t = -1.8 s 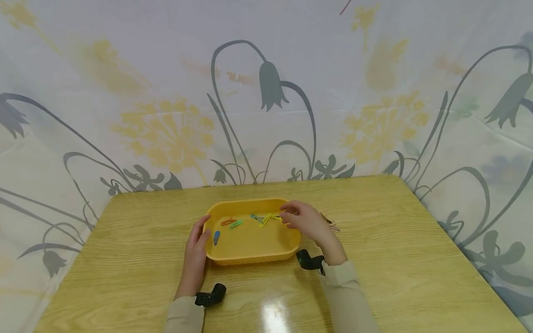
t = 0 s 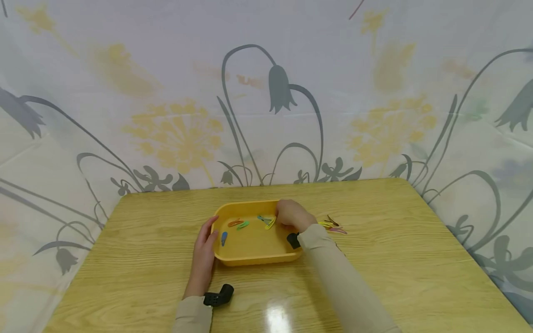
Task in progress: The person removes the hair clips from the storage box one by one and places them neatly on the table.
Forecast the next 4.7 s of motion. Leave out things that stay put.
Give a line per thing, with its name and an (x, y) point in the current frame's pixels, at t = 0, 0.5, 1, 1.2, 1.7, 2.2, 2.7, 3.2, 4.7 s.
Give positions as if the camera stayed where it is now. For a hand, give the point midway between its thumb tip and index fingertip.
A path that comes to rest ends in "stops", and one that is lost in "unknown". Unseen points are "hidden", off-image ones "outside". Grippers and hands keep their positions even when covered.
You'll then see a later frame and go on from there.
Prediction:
yellow hair clip: hidden hidden hidden (271, 222) (270, 223) (272, 226) (276, 226) (288, 226) (306, 215)
right hand: (285, 219) (279, 224) (277, 220) (276, 218) (276, 219) (279, 224) (286, 229) (294, 227) (313, 211)

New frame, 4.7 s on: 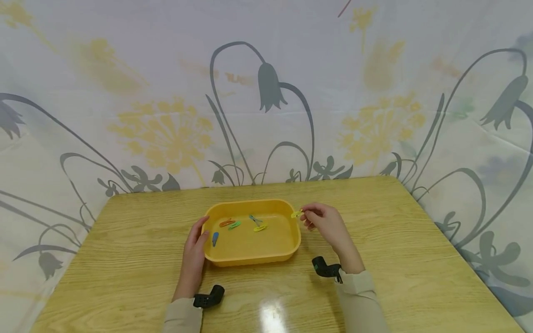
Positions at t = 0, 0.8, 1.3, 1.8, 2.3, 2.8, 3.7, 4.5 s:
yellow hair clip: (297, 214) (310, 215) (316, 211) (319, 213) (326, 214) (330, 215) (333, 221) (333, 224)
right hand: (304, 210) (314, 208) (322, 207) (325, 211) (333, 213) (337, 215) (338, 220) (338, 223)

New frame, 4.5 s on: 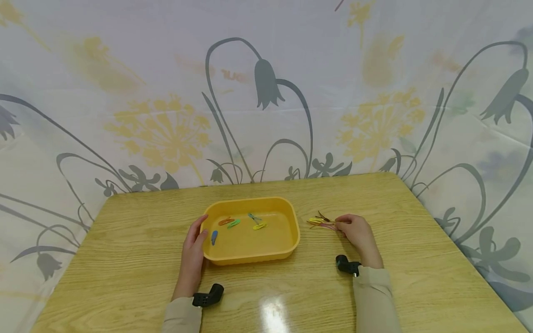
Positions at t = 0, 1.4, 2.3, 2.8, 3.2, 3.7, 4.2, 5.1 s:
right hand: (337, 221) (337, 211) (312, 201) (301, 201) (281, 209) (267, 218) (264, 224) (263, 231)

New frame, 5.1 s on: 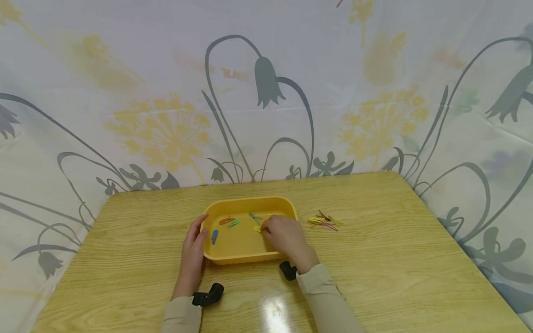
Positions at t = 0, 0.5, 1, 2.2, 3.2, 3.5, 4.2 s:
yellow hair clip: (258, 228) (259, 232) (257, 231) (257, 218) (265, 213) (275, 210) (286, 207)
right hand: (264, 231) (264, 232) (266, 229) (265, 220) (273, 213) (283, 208) (293, 205)

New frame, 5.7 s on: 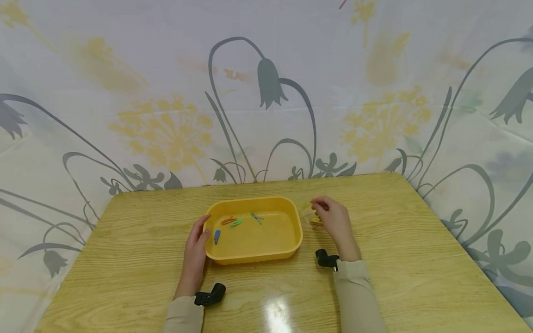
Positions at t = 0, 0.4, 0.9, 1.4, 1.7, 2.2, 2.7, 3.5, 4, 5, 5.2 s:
yellow hair clip: (306, 206) (309, 210) (309, 213) (309, 214) stops
right hand: (314, 203) (315, 206) (316, 209) (316, 210) (317, 211) (318, 212) (319, 213) (319, 214) (319, 212) (318, 203) (314, 202)

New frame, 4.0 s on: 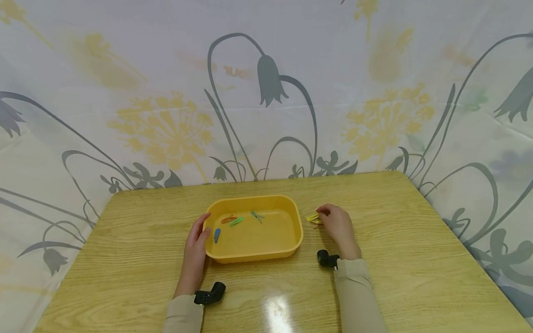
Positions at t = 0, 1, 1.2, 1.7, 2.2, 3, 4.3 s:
right hand: (320, 211) (319, 202) (314, 201) (303, 200) (289, 202) (268, 191) (260, 202)

